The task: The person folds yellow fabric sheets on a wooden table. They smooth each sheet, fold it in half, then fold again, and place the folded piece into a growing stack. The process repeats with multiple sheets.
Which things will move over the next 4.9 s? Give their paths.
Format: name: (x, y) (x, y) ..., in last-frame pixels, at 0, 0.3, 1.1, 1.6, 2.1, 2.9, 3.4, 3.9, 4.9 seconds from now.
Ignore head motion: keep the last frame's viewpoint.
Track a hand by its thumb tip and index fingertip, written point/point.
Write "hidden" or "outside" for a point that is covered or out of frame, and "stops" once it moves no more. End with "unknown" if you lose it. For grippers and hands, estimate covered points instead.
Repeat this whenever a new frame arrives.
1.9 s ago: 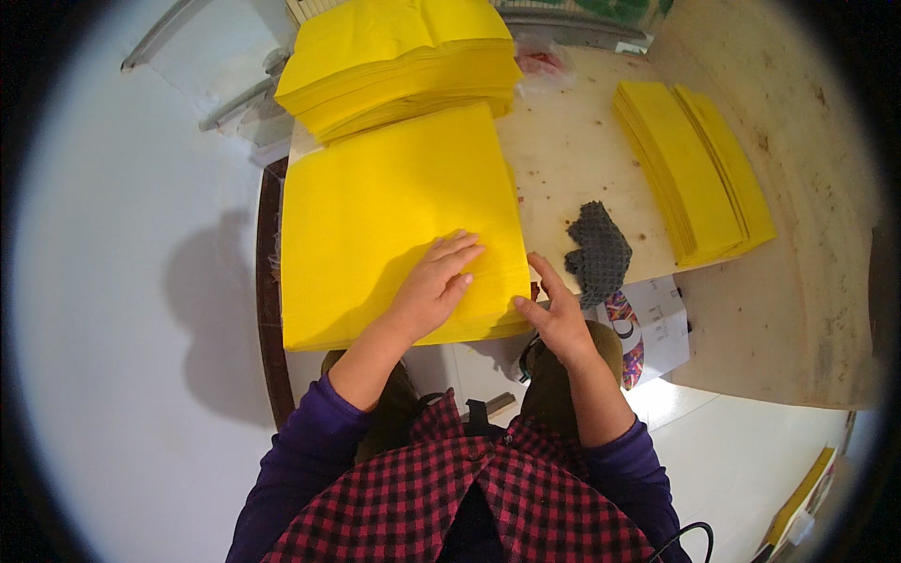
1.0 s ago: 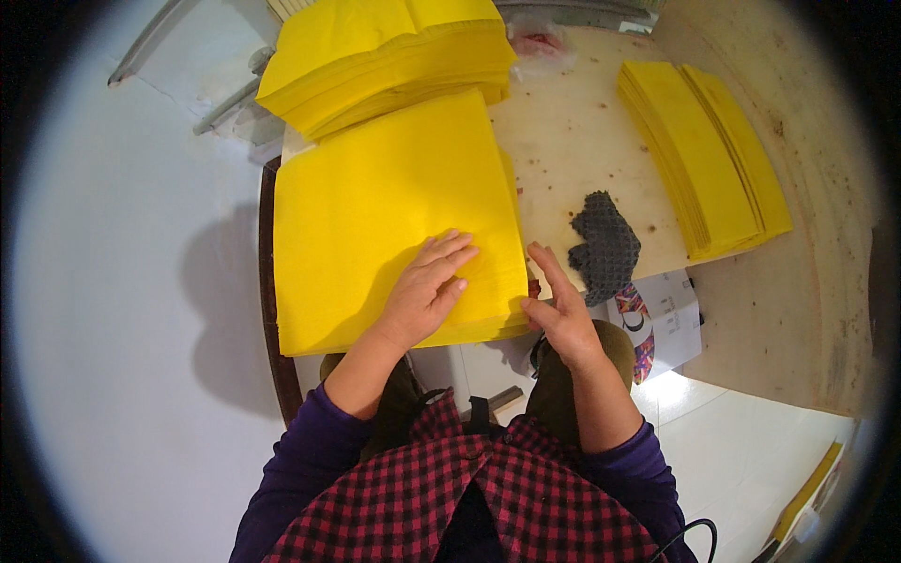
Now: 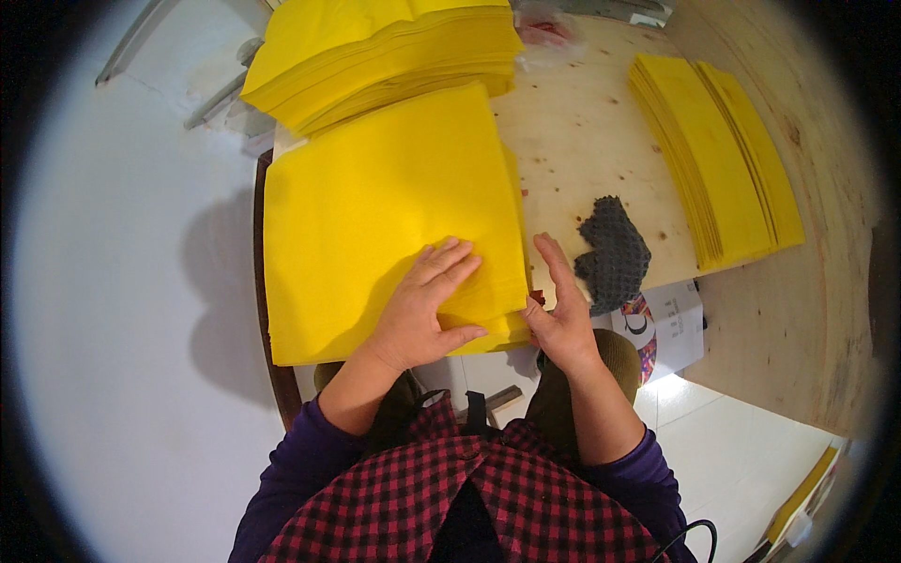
left hand: (480, 330)/(477, 258) (480, 328)/(477, 257) (460, 312)/(473, 254) (458, 311)/(472, 251) (465, 292)/(468, 252) (461, 287)/(465, 255) (462, 286)/(465, 255) (466, 287)/(469, 252) (463, 309)/(466, 255)
right hand: (520, 299)/(539, 237) (513, 294)/(535, 228) (515, 290)/(536, 227) (521, 278)/(508, 234) (504, 253)/(498, 247) (605, 250)/(610, 242) (536, 292)/(529, 280) (515, 279)/(516, 273) (492, 259)/(499, 249)

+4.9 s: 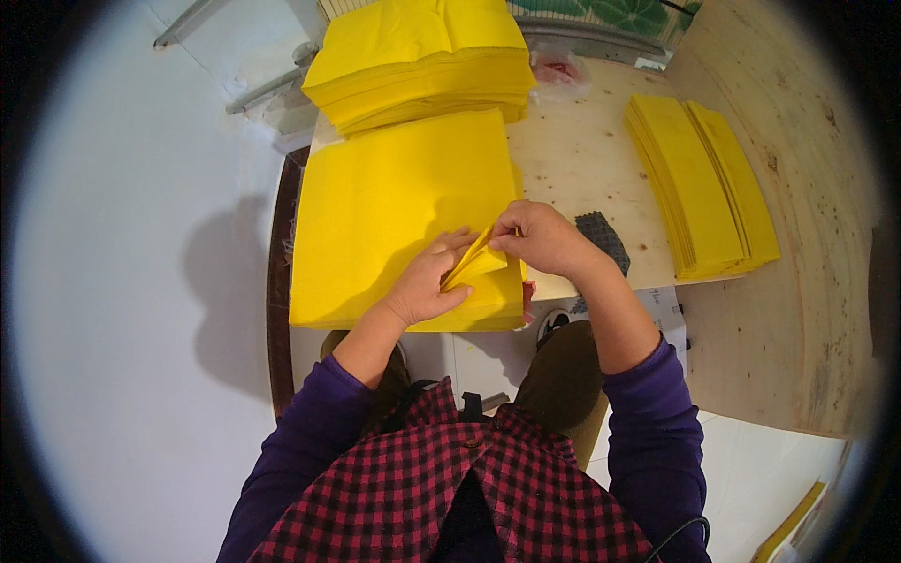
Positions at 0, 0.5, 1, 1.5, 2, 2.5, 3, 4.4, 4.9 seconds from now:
right hand: (494, 245)/(500, 240) (501, 235)/(505, 229) (516, 290)/(516, 282) (510, 276)/(517, 272) (507, 280)/(510, 275) (505, 266)/(510, 260) (520, 285)/(519, 274) (512, 272)/(515, 269) (507, 262)/(515, 260)

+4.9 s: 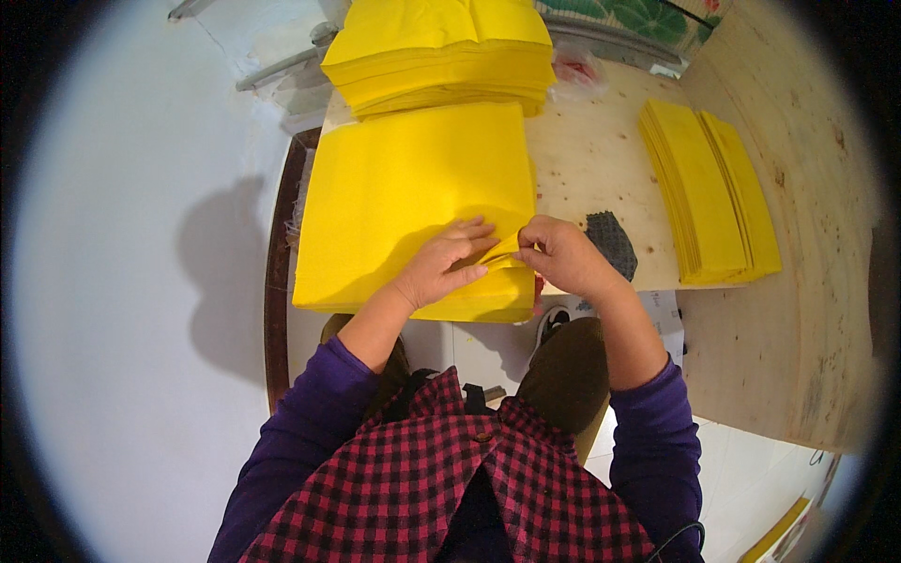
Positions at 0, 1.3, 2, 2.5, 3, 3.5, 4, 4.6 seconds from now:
bunch of yellow fabric sheets: (418, 207) (414, 200) (415, 199) (404, 196) (397, 192) (400, 196) (402, 191) (417, 184)
dark grey textured cloth: (611, 246) (611, 246) (611, 246) (611, 246) (611, 246) (611, 246) (611, 246) (582, 263)
left hand: (484, 274)/(493, 240) (454, 287)/(466, 242) (479, 279)/(483, 239) (477, 278)/(480, 243) (307, 290)/(306, 258) (315, 279)/(311, 253) (314, 251)/(321, 242) (313, 234)/(323, 233)
right hand: (520, 255)/(528, 253) (529, 265)/(538, 197) (517, 266)/(537, 194) (516, 260)/(508, 236) (531, 242)/(518, 231) (529, 252)/(520, 241) (535, 230)/(533, 225) (595, 219)/(602, 211)

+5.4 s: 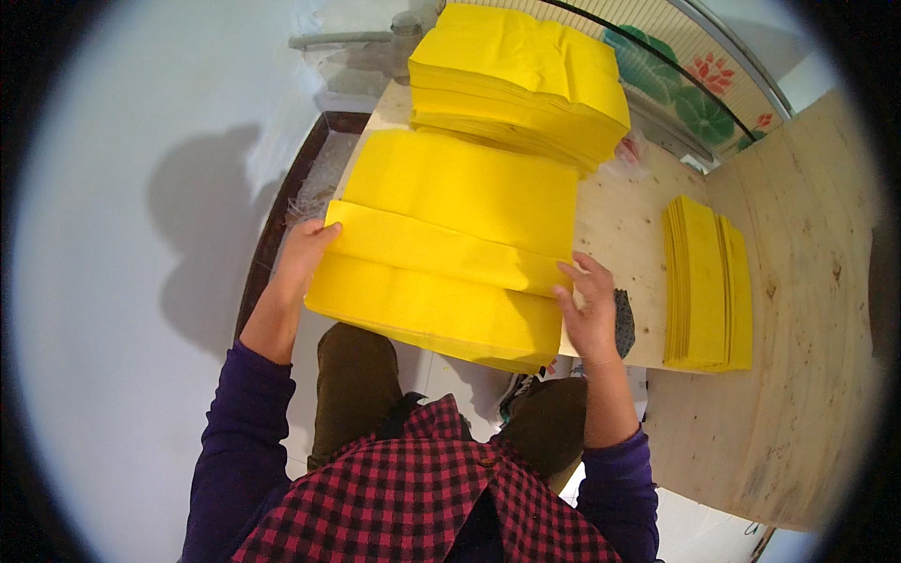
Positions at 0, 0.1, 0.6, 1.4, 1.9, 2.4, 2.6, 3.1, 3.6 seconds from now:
left hand: (338, 226)/(345, 230) (338, 225)/(346, 230) (327, 214)/(341, 224) (326, 207)/(340, 218) (335, 214)/(342, 222) (339, 222)/(345, 225) (338, 223)/(345, 226) (334, 226)/(344, 226) (326, 240)/(338, 235)
right hand: (558, 291)/(566, 271) (542, 289)/(549, 268) (537, 293)/(537, 281) (515, 320)/(516, 281) (508, 315)/(500, 294) (501, 332)/(495, 309) (505, 322)/(505, 296) (546, 296)/(567, 264) (545, 300)/(563, 240)

